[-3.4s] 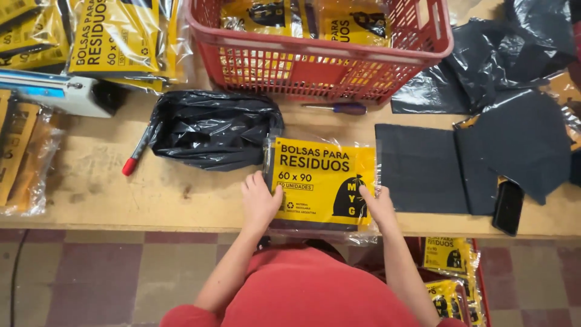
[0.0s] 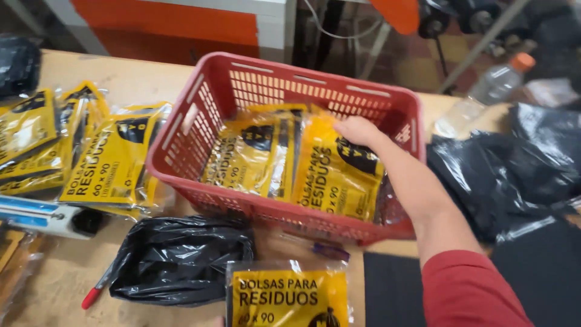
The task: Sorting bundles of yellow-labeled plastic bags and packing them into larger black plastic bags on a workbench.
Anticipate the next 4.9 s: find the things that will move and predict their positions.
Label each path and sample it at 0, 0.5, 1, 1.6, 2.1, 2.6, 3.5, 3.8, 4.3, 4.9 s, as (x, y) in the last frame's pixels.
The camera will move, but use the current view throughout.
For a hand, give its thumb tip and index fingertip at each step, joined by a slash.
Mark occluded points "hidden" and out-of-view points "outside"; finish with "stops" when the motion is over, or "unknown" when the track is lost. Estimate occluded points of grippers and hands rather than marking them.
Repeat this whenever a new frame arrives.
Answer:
bunch of yellow 60x90 bag packs: (340, 173) (431, 150) (474, 317) outside outside outside outside (296, 325) (295, 326) outside
right hand: (335, 127)/(346, 132) (502, 187)/(504, 191) outside outside outside/(463, 325) outside outside (353, 325)/outside (376, 326)/(391, 321) outside

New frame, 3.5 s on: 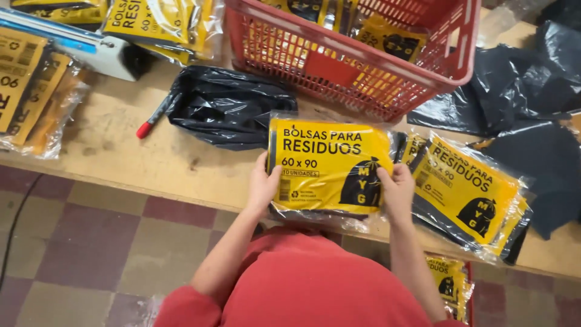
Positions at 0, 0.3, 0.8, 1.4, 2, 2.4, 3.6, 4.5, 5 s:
yellow 60x90 bag pack: (463, 191) (463, 191) (463, 191) (469, 192) (470, 189) (473, 189) (479, 190) (326, 167) (324, 167)
left hand: (283, 166)/(270, 149) (290, 171)/(273, 154) (297, 164)/(285, 145) (433, 179)/(424, 168) (447, 166)/(426, 161) (447, 177)/(445, 173) (470, 178)/(459, 175) (285, 160)/(275, 159) (392, 185)/(387, 173)
right hand: (374, 170)/(380, 171) (377, 167)/(379, 171) (392, 176)/(404, 174) (466, 220)/(487, 215) (485, 216)/(492, 203) (482, 216)/(499, 207) (477, 212)/(486, 206) (367, 156)/(370, 172) (397, 198)/(410, 185)

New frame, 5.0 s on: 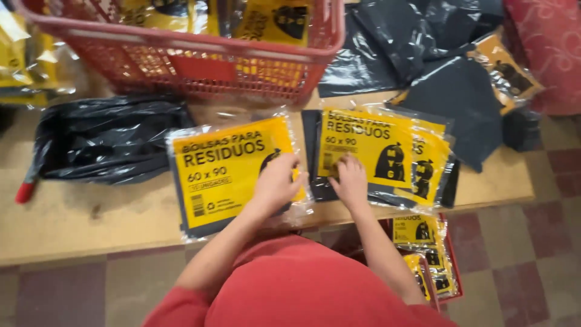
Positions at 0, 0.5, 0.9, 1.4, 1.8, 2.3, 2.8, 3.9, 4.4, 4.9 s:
stack of yellow 60x90 bag packs: (368, 153) (379, 150) (376, 137) (240, 175) (235, 175) (232, 179) (229, 185) (231, 178) (231, 210) (188, 216)
left hand: (305, 174)/(298, 163) (337, 142)/(329, 138) (332, 164)/(330, 155) (186, 184)/(180, 191) (186, 187)/(173, 182) (177, 195)/(171, 194) (199, 238)/(210, 256) (188, 183)/(178, 191) (198, 237)/(198, 229) (147, 247)/(138, 238)
right hand: (329, 178)/(337, 162) (337, 182)/(343, 166) (385, 145)/(382, 137) (279, 160)/(286, 160) (274, 166)/(286, 161) (292, 164)/(293, 146) (160, 186)/(176, 177) (248, 167)/(264, 165) (263, 201)/(259, 202) (221, 213)/(220, 198)

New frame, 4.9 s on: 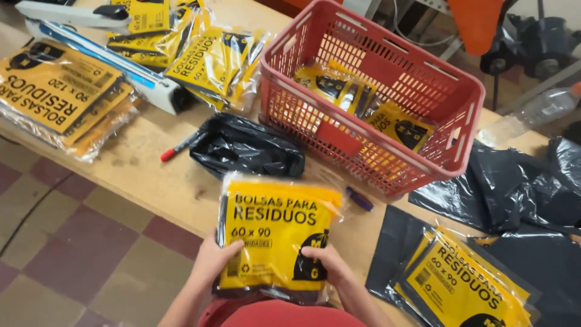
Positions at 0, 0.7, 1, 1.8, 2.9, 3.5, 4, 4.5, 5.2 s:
stack of yellow 60x90 bag packs: (277, 238) (241, 151) (255, 154) (226, 196) (263, 202) (253, 189) (257, 184) (244, 178) (235, 165)
large black plastic bag: (247, 148) (247, 148) (214, 171) (212, 224) (260, 178) (241, 173) (222, 167) (210, 168) (218, 170)
left hand: (242, 244)/(233, 233) (223, 144)/(217, 144) (208, 200)/(199, 192) (203, 164)/(204, 170) (203, 204)/(199, 211) (201, 229)/(202, 232) (224, 229)/(224, 231) (226, 229)/(230, 225) (226, 227)/(218, 221)
right hand: (300, 251)/(298, 239) (263, 166)/(273, 169) (275, 163)/(282, 172) (250, 216)/(262, 207) (264, 200)/(271, 204) (252, 185)/(264, 190) (246, 177)/(254, 184) (227, 210)/(237, 198) (264, 165)/(264, 161)

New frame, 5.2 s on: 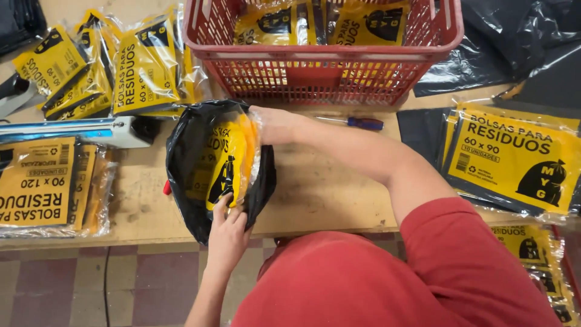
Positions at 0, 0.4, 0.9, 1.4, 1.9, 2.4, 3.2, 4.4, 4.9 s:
stack of yellow 60x90 bag packs: (225, 163) (225, 162) (231, 157) (231, 157) (238, 154) (246, 159) hidden hidden hidden
large black plastic bag: (218, 171) (222, 167) (231, 166) (234, 160) (244, 153) (253, 157) (193, 128) (196, 141) (196, 141)
left hand: (254, 219)/(245, 218) (254, 215)/(246, 219) (277, 219)/(284, 194) (274, 215)/(275, 198) (277, 164)/(281, 157) (309, 172)/(301, 165) (132, 143)/(100, 156) (466, 163)/(451, 163) (479, 150)/(458, 146)
right hand: (254, 144)/(253, 140) (252, 120)/(264, 128) (236, 104)/(255, 118) (244, 86)/(261, 98) (265, 158)/(275, 163) (278, 167)/(290, 171) (259, 101)/(270, 112) (524, 174)/(556, 165) (523, 174)/(552, 163)

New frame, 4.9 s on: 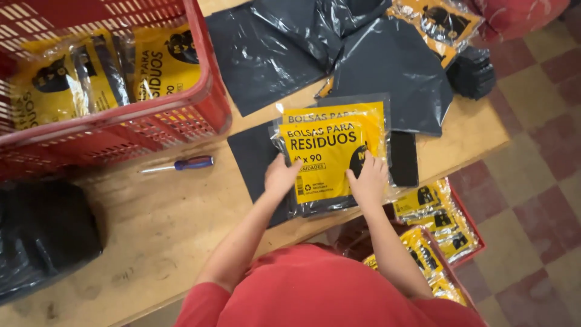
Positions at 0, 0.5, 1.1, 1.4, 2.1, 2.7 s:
yellow 60x90 bag pack: (332, 159) (270, 189) (182, 230) (181, 235) (180, 230) (180, 230)
left hand: (302, 161)/(289, 158) (239, 209)/(222, 189) (163, 259)/(158, 252) (151, 266)/(142, 257) (253, 205)/(246, 193) (302, 163)/(301, 162)
right hand: (347, 170)/(367, 153) (316, 177)/(320, 179) (222, 207)/(224, 202) (230, 206)/(233, 196) (303, 184)/(302, 174) (336, 167)/(339, 160)

